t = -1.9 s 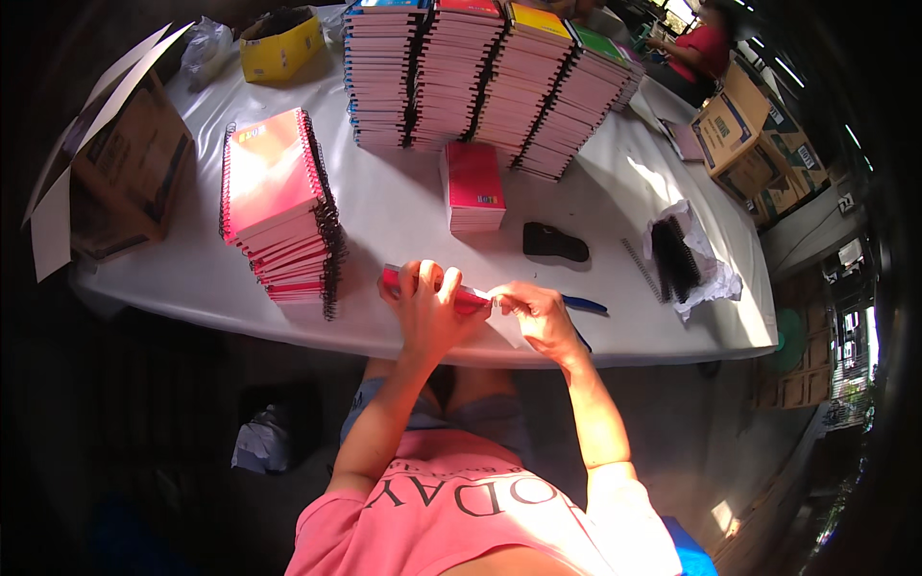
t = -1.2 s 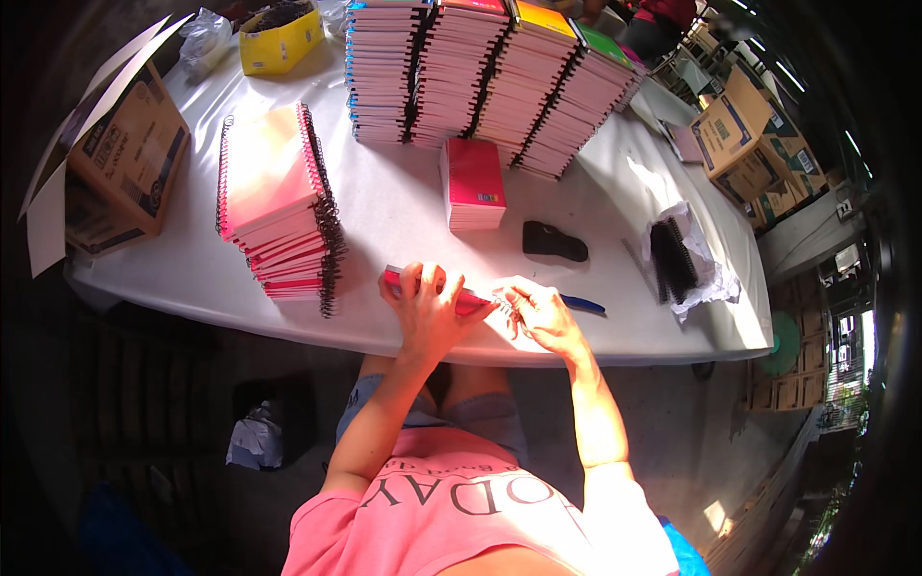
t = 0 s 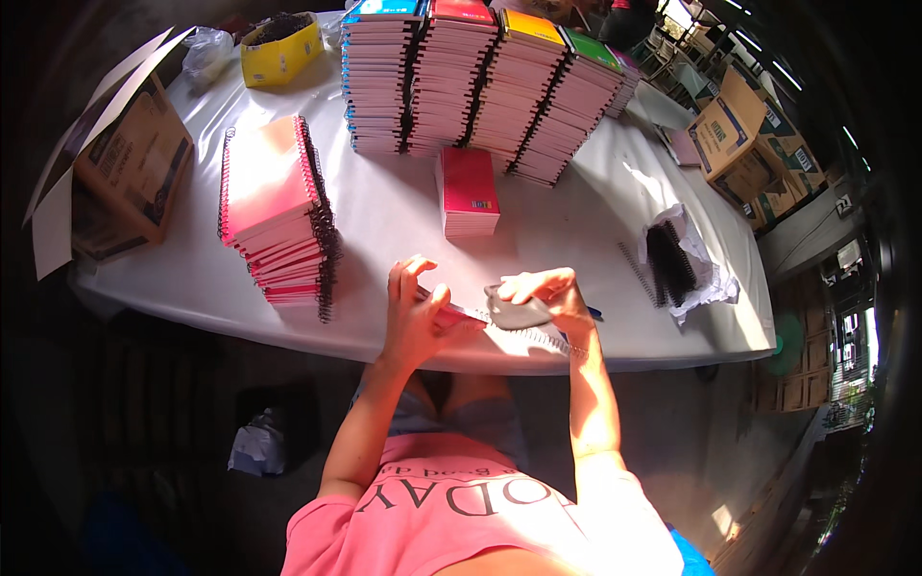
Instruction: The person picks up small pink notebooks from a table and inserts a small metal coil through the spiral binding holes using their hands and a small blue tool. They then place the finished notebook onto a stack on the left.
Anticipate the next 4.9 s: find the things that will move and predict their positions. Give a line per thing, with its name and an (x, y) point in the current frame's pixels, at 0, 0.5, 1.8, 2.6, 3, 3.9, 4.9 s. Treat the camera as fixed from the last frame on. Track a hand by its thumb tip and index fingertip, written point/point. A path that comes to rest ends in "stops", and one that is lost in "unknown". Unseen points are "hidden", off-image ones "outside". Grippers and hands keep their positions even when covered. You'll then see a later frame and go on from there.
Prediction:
black rubber pad: (519, 310) (518, 318) (535, 258) stops
blue-handled pliers: (595, 314) (595, 314) (564, 314) (509, 320) (591, 314) stops
small pink notebook: (451, 310) (445, 301) (472, 301) (466, 269) (491, 267) (265, 169) (265, 169)
small pink notebook: (468, 181) (468, 181) (468, 181) (468, 181) (468, 181) (468, 181) (452, 283)
metal spiral coil: (530, 336) (515, 336) (486, 284) (472, 260) (487, 237) (221, 182) (221, 182)
left hand: (472, 322)/(443, 296) (468, 320)/(435, 293) (451, 292)/(442, 274) (450, 290)/(433, 275) (437, 282)/(416, 255) (256, 231)/(212, 208) (434, 281)/(442, 272)
right hand: (510, 313)/(504, 303) (509, 308)/(495, 295) (561, 332)/(565, 306) (512, 333)/(509, 307) (524, 285)/(540, 238) (494, 178)/(526, 155) (605, 251)/(613, 238)

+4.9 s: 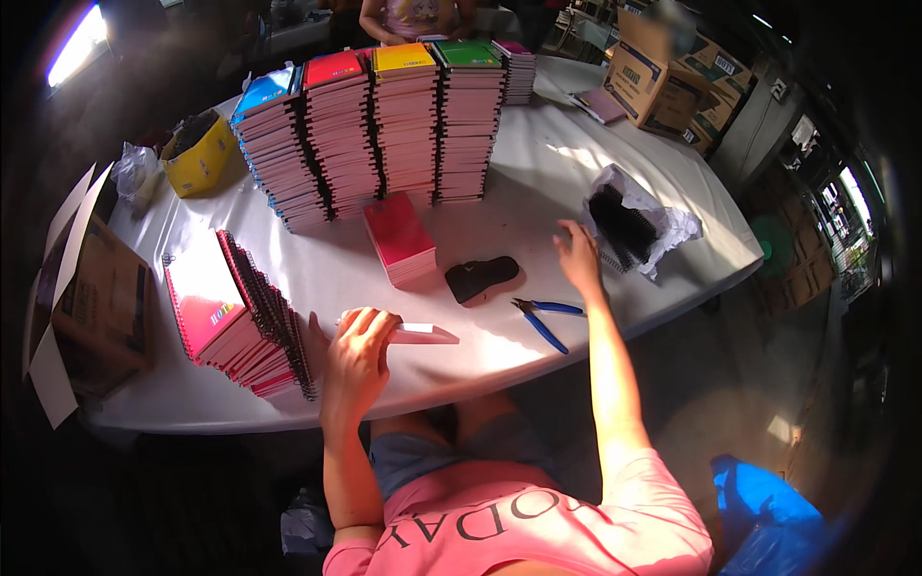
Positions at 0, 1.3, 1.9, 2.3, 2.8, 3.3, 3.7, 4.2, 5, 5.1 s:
black rubber pad: (481, 276) (481, 276) (491, 298) (475, 332) (469, 358) (414, 334) (423, 287) (472, 271) stops
blue-handled pliers: (543, 317) (543, 317) (543, 317) (543, 317) (543, 317) (543, 317) (543, 317) (517, 323) (465, 349) (516, 321)
small pink notebook: (403, 333) (408, 347) (408, 355) (415, 354) (402, 349) (421, 348) (425, 347) (431, 334) (419, 321) (430, 329)
metal spiral coil: hidden (468, 344) (481, 353) (483, 351) (422, 349) (456, 350) (434, 338) (434, 321) (418, 311) (425, 308)
left hand: (387, 337)/(391, 326) (449, 353)/(412, 335) (444, 357)/(406, 342) (437, 357)/(405, 347) (430, 353)/(383, 327) (428, 355)/(370, 325) (426, 350)/(373, 324) (415, 342)/(401, 327) (400, 338)/(373, 326) (396, 334)/(374, 325)
right hand: (547, 240)/(551, 225) (461, 347)/(445, 310) (484, 305)/(483, 291) (479, 334)/(462, 327) (465, 336)/(444, 330) (448, 340)/(426, 334) (460, 295)/(443, 279) (518, 344)/(517, 313) (483, 358)/(472, 331) (522, 332)/(521, 309)

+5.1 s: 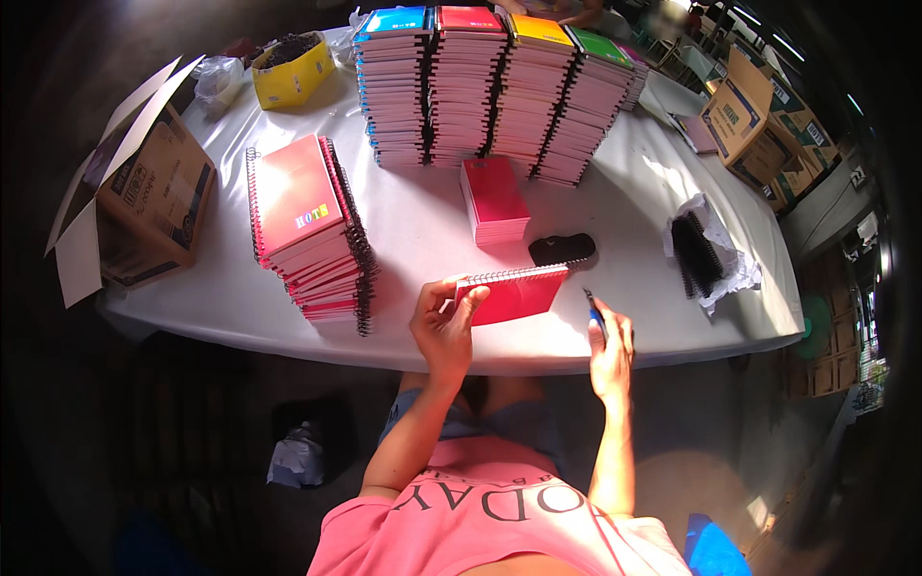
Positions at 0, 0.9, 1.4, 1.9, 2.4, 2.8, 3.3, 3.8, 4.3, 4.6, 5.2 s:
blue-handled pliers: (595, 312) hidden hidden (622, 318) stops
small pink notebook: (511, 295) (373, 91) (295, 188) stops
small pink notebook: (496, 190) (496, 190) (496, 190) (507, 176) (489, 296) (492, 293) (493, 296) (483, 304) (484, 304) (487, 300) (490, 315)
metal spiral coil: (519, 272) (358, 228) (254, 205) stops
metal spiral coil: hidden hidden hidden hidden hidden hidden hidden (558, 313) (549, 317) (549, 320) (557, 341)
left hand: (481, 289)/(462, 275) (288, 251)/(233, 228) (311, 245)/(250, 215) (485, 313)/(476, 284) (522, 308)/(514, 284) (528, 307)/(505, 288) (531, 312)/(511, 291) (526, 319)/(505, 298) (528, 317)/(504, 295) (534, 322)/(507, 291) (522, 334)/(493, 306)
right hand: (592, 325)/(596, 303) (336, 58)/(310, 41) (402, 82)/(381, 68) (523, 192)/(536, 181) (645, 259)/(647, 237) (675, 238)/(680, 222) (661, 227)/(655, 212) (543, 319)/(541, 305) (543, 307)/(532, 305) (543, 311)/(536, 296) (588, 260)/(571, 239)

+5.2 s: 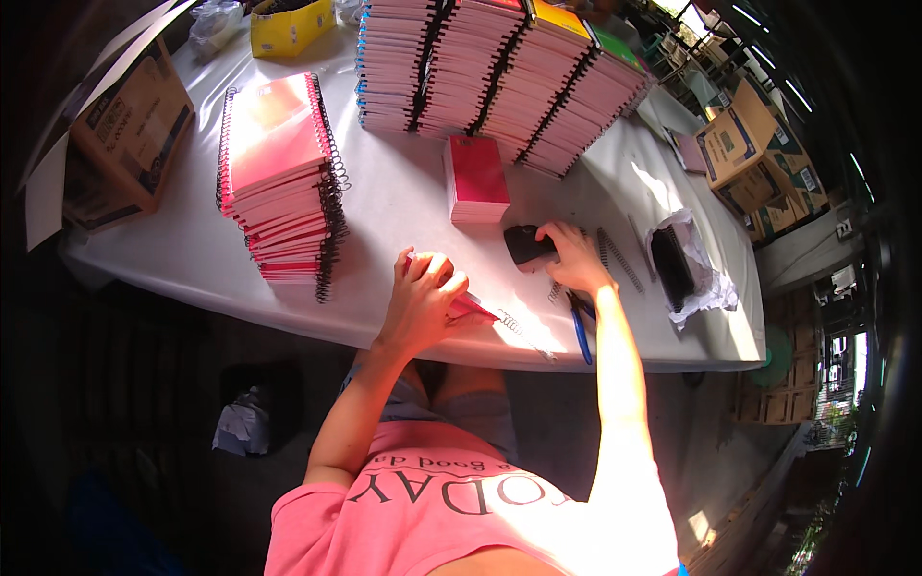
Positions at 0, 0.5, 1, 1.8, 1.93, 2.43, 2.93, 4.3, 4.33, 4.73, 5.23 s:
black rubber pad: (530, 245) (534, 338) (497, 298) (486, 320) (466, 278) (434, 257) stops
blue-handled pliers: (581, 320) (581, 320) (581, 320) (581, 320) (581, 320) (582, 306) (510, 318) hidden hidden hidden (539, 315)
small pink notebook: (458, 297) (456, 305) (464, 303) (446, 296) (461, 305) (465, 302) (462, 275) (290, 110) (289, 122) (272, 128) (260, 131)
metal spiral coil: (523, 333) (497, 322) (524, 337) (498, 335) (481, 311) (481, 291) (478, 261) (235, 157) (238, 164) (225, 150) (215, 147)
left hand: (487, 321)/(460, 288) (485, 322)/(457, 293) (484, 315)/(457, 282) (474, 309)/(425, 259) (476, 319)/(427, 266) (440, 285)/(421, 259) (458, 286)/(407, 238) (237, 157)/(213, 139) (237, 155)/(214, 139) (267, 170)/(231, 145) (247, 182)/(193, 159)
right hand: (562, 255)/(548, 232) (522, 320)/(512, 306) (516, 304)/(506, 289) (497, 295)/(481, 278) (489, 292)/(472, 275) (563, 308)/(586, 282) (497, 338)/(507, 302) (345, 79)/(363, 36) (331, 89)/(347, 48) (306, 97)/(325, 75) (483, 184)/(523, 153)

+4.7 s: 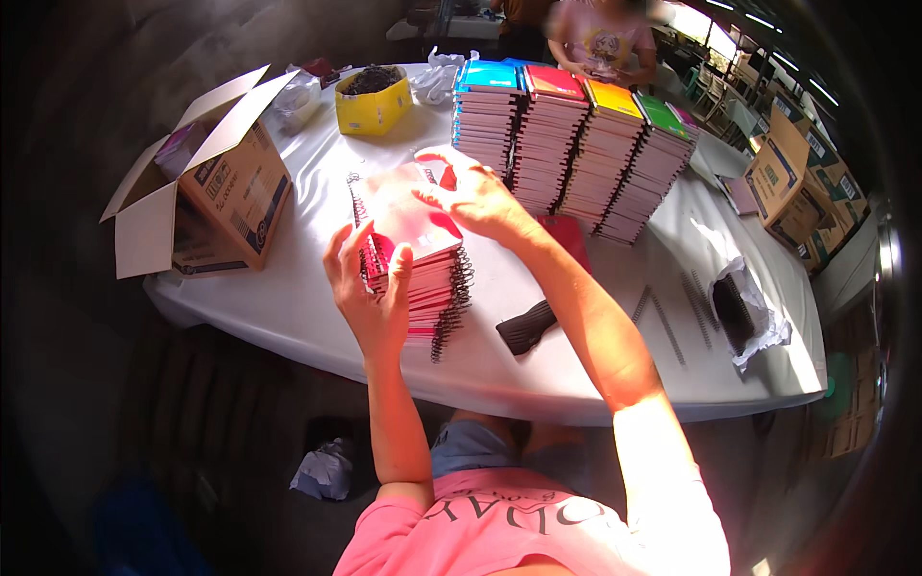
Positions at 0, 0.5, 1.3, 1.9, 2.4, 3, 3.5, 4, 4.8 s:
black rubber pad: (527, 327) (527, 327) (527, 327) (527, 327) (527, 327) (527, 327) (641, 369) (637, 398) (599, 370)
small pink notebook: (565, 240) (576, 246) (563, 358) (560, 361) (563, 366) (553, 375) (556, 372) (557, 376) (561, 367)
metal spiral coil: (640, 307) (641, 312) (643, 318) (626, 359) (620, 384) (606, 393) (604, 383) (594, 383) (608, 383)
left hand: (407, 248)/(371, 223) (395, 257)/(342, 231) (585, 373)/(570, 350) (589, 372)/(563, 357) (595, 382)/(574, 352) (568, 389)/(545, 364) (572, 388)/(547, 359) (576, 392)/(544, 368) (579, 386)/(554, 359)
right hand: (429, 185)/(438, 164) (568, 255)/(600, 224) (635, 309)/(656, 292) (606, 369)/(605, 354) (607, 383)/(599, 359) (592, 345)/(574, 317) (622, 381)/(614, 370) (620, 402)/(613, 393) (599, 373)/(594, 358)

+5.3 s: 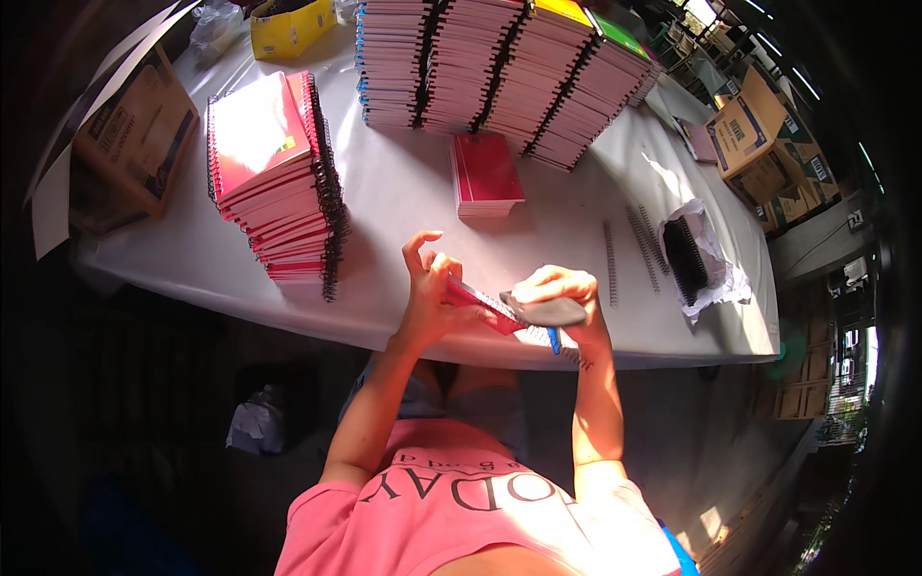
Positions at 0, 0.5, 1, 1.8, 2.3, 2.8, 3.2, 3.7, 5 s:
black rubber pad: (547, 311) (487, 307) (503, 236) stops
blue-handled pliers: (553, 334) (553, 334) (553, 334) (506, 309) (543, 308) (558, 312) (567, 315) stops
small pink notebook: (478, 305) (459, 292) (486, 298) (474, 269) (478, 268) (482, 225) (431, 38) (266, 123) (266, 123)
small pink notebook: (487, 168) (487, 168) (487, 168) (487, 168) (487, 168) (487, 168) (487, 168) (487, 168) (457, 271)
metal spiral coil: (529, 333) (515, 325) (493, 291) (487, 258) (487, 244) (463, 177) (393, 143) (315, 113) (315, 113)
metal spiral coil: (611, 264) (611, 264) (611, 264) (611, 264) (611, 264) (611, 264) hidden hidden (599, 228)
left hand: (495, 316)/(455, 268) (493, 313)/(437, 254) (475, 291)/(440, 258) (464, 286)/(449, 276) (442, 261)/(425, 247) (373, 294)/(345, 265) (254, 173)/(217, 144) (265, 193)/(218, 152) (507, 305)/(489, 271)
right hand: (533, 313)/(524, 294) (498, 303)/(480, 286) (536, 267)/(545, 219) (497, 335)/(498, 299) (542, 326)/(543, 297) (549, 204)/(574, 160) outside (467, 45)/outside (598, 240)/(602, 223)

